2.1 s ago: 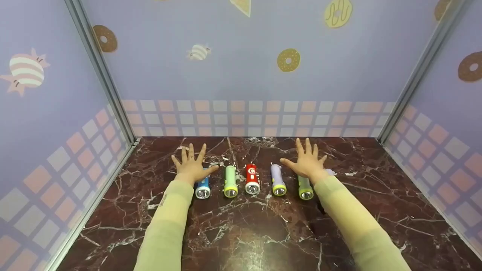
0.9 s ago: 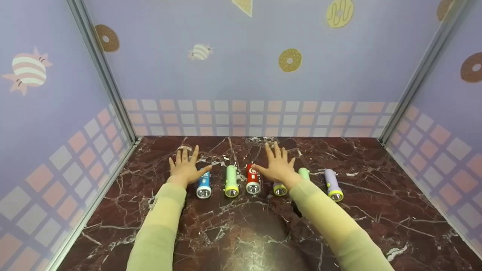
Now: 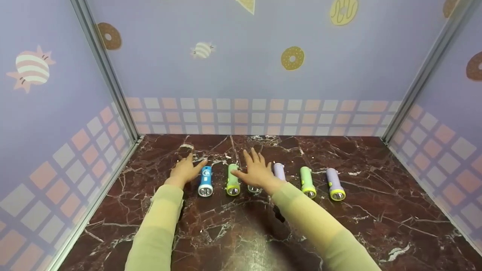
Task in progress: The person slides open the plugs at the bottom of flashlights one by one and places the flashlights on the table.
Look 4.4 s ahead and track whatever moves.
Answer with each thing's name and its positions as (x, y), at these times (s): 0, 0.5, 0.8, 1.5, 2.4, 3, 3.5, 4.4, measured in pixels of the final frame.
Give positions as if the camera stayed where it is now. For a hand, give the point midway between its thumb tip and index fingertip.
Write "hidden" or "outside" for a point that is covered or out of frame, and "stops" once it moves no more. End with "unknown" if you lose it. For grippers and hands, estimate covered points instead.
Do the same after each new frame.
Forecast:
blue flashlight: (206, 181) (206, 181) (206, 181) (206, 181) (206, 181) (205, 182) (206, 177) (220, 169)
left hand: (196, 153) (197, 155) (198, 157) (200, 161) (200, 166) (200, 167) (202, 164) (217, 156)
right hand: (236, 157) (225, 160) (219, 163) (208, 170) (207, 177) (206, 179) (206, 174) (220, 163)

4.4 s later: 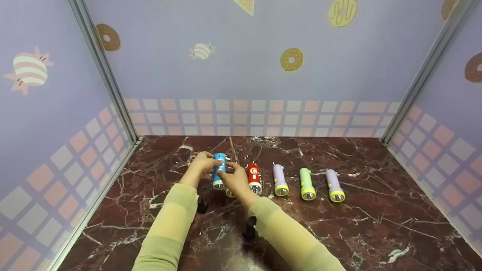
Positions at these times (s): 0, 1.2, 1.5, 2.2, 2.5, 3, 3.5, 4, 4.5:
blue flashlight: (219, 171) (249, 175) (256, 177) (267, 186) stops
left hand: (216, 157) (244, 160) (251, 162) (262, 171) (263, 172) stops
right hand: (219, 164) (249, 166) (256, 169) (267, 180) stops

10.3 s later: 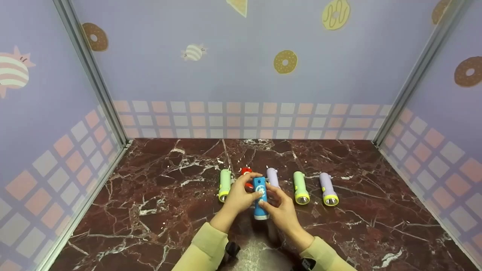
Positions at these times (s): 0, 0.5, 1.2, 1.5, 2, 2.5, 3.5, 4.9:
left hand: (259, 182) (259, 182) (259, 183) (259, 183) (260, 182) (258, 179) (260, 179) (251, 175)

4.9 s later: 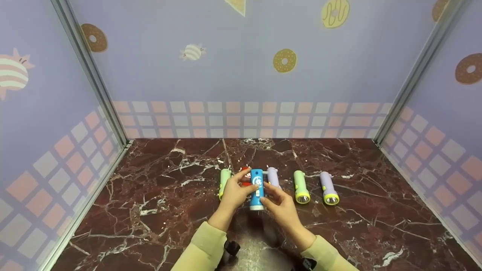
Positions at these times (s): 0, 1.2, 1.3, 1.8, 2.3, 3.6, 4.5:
blue flashlight: (257, 189) (244, 182) (242, 180) (230, 177) (220, 174) (202, 178) (198, 185)
left hand: (251, 175) (239, 168) (237, 167) (225, 163) (216, 161) (198, 165) (195, 174)
right hand: (260, 188) (246, 179) (244, 178) (231, 173) (222, 171) (204, 178) (200, 190)

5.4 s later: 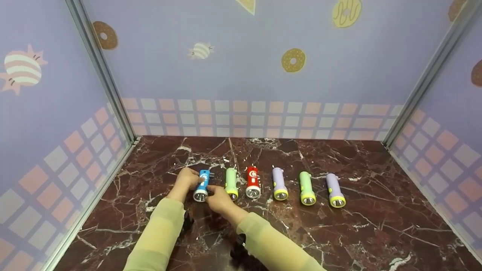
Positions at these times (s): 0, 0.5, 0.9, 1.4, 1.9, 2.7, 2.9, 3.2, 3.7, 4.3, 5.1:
left hand: (198, 175) (198, 176) (199, 176) (199, 175) (196, 159) (219, 163) (223, 167) (225, 172) (227, 173) (225, 170) (227, 162)
right hand: (204, 190) (204, 189) (204, 188) (206, 182) (215, 173) (229, 173) (230, 174) (231, 176) (229, 179) (228, 178) (231, 173)

